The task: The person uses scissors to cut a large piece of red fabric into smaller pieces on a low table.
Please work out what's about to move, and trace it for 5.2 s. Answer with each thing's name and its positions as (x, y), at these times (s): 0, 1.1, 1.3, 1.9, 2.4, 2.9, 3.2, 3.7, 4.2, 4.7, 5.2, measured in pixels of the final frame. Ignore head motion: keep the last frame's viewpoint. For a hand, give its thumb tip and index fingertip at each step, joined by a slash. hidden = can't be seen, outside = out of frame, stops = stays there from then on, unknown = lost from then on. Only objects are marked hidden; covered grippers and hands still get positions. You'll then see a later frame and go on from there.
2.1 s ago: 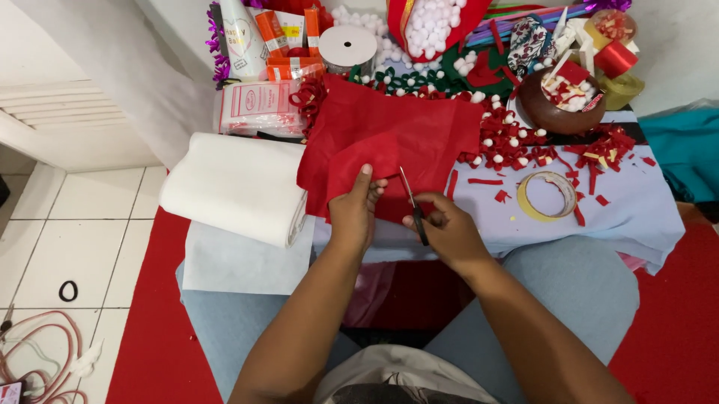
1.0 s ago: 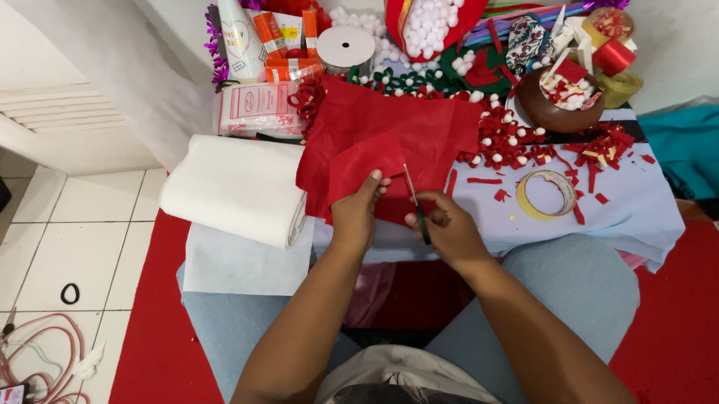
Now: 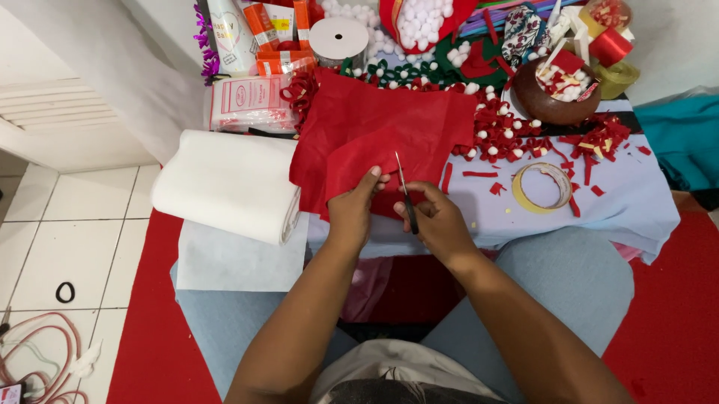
black-handled scissors: (407, 196) (405, 197) (408, 193) (408, 189) (410, 191) (413, 181) (412, 181) (412, 180) (414, 178) (423, 190) (405, 208)
right hand: (397, 206)/(402, 191) (397, 205)/(402, 189) (398, 203)/(403, 188) (398, 200)/(404, 185) (398, 199)/(406, 185) (398, 189)/(408, 176) (399, 188)/(407, 175) (401, 188)/(409, 173) (401, 185)/(410, 172) (410, 195)/(417, 186) (396, 217)/(401, 206)

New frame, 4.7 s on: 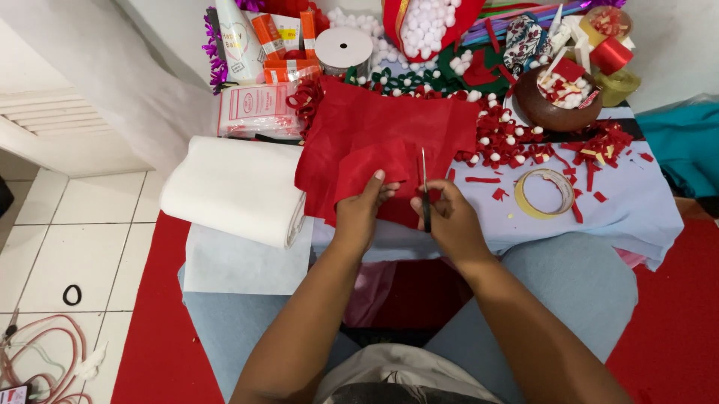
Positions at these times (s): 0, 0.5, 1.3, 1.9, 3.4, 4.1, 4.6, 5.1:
black-handled scissors: (426, 194) (408, 212) (410, 210) (408, 207) (410, 203) stops
right hand: (413, 199)/(420, 190) (398, 221)/(404, 209) (401, 216)/(404, 207) (397, 216)/(402, 207) (398, 213)/(405, 203) (397, 214)/(404, 202) (400, 212)/(405, 200) (401, 209)/(407, 197)

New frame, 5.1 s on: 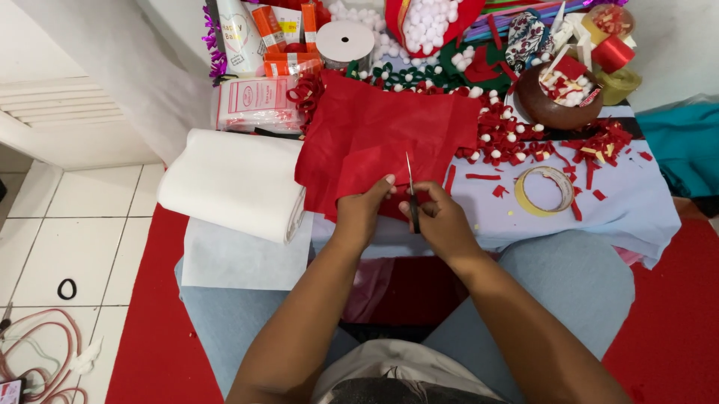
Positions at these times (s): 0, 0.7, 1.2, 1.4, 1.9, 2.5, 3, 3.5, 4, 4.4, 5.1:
black-handled scissors: (412, 196) (414, 190) (413, 187) (416, 185) (445, 163) (482, 165) (457, 172) (463, 192) (459, 168) (445, 176) (462, 168)
red fabric strip: (374, 167) (374, 171) (375, 171) (376, 171) (387, 171) (396, 234) (412, 220) (390, 210) (406, 209) (401, 211) (395, 202)
left hand: (393, 179)/(392, 185) (395, 181)/(392, 186) (395, 183)/(392, 187) (394, 181)/(392, 185) (380, 160)/(395, 179) (268, 171)/(343, 194) (405, 222)/(414, 212) (393, 180)/(395, 191) (408, 182)/(406, 202) (400, 174)/(397, 200) (389, 171)/(394, 188)
right hand: (401, 205)/(407, 193) (402, 198)/(409, 189) (401, 194)/(410, 185) (405, 194)/(414, 184) (413, 179)/(440, 149) (447, 196)/(470, 150) (425, 199)/(441, 155) (452, 214)/(448, 188) (430, 187)/(446, 150) (414, 196)/(428, 168) (441, 190)/(446, 163)

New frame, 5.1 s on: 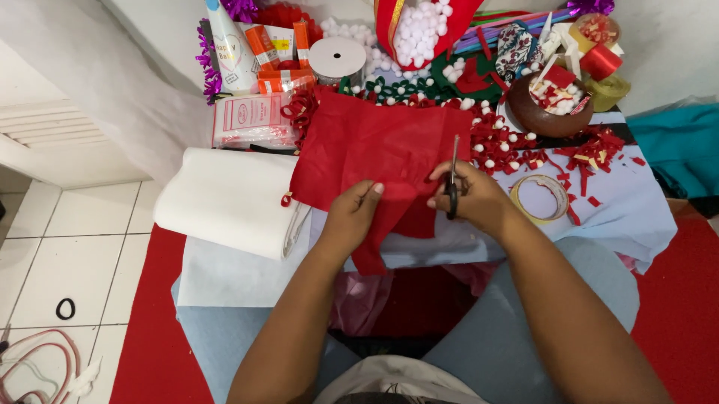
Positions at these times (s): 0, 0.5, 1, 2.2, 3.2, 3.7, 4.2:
black-handled scissors: (453, 181) (442, 202) (439, 209) (438, 208) (435, 207) stops
right hand: (432, 203)/(436, 176) (431, 229)/(432, 198) (428, 237)/(429, 202) (430, 237)/(425, 204) stops

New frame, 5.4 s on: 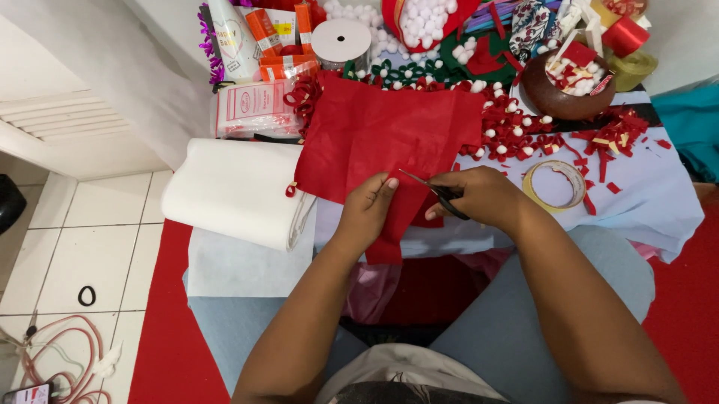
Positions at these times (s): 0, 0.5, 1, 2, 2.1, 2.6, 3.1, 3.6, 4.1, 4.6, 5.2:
black-handled scissors: (436, 191) (433, 191) (433, 190) (458, 177) (458, 183) (454, 197) (450, 197) (447, 195) (445, 196) stops
right hand: (434, 216)/(427, 187) (430, 218)/(425, 188) (428, 213)/(425, 185) (438, 199)/(440, 177) (448, 208)/(448, 188) (439, 223)/(441, 193) (439, 223)/(439, 197) (439, 223)/(438, 197) (437, 222)/(438, 198) stops

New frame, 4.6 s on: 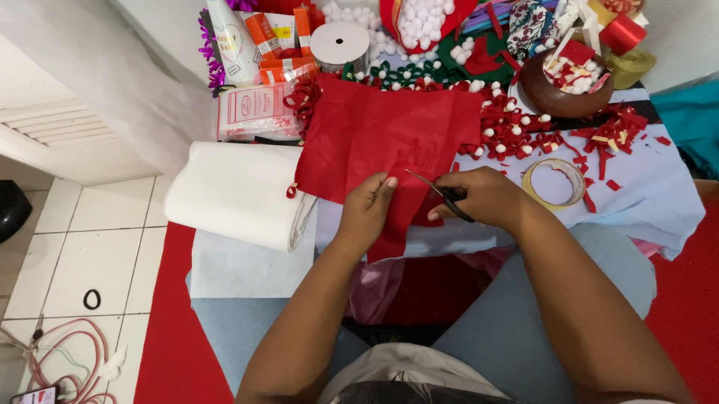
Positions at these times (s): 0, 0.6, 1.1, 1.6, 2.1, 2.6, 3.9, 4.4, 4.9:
black-handled scissors: (442, 193) (439, 194) (437, 191) (436, 192) (441, 184) (449, 175) (453, 191) stops
red fabric strip: (399, 212) (401, 214) (402, 213) (402, 215) (403, 216) (412, 222) (400, 209) stops
left hand: (391, 181)/(402, 188) (400, 184)/(405, 203) (398, 182)/(406, 196) (400, 186)/(408, 198) (398, 185)/(408, 192) (414, 203)/(409, 209) (392, 179)/(403, 192) stops
right hand: (436, 220)/(433, 195) (432, 220)/(433, 197) (433, 216)/(429, 195) (430, 217)/(431, 198) (432, 210)/(433, 197) (429, 194)/(431, 169) (443, 220)/(440, 194) stops

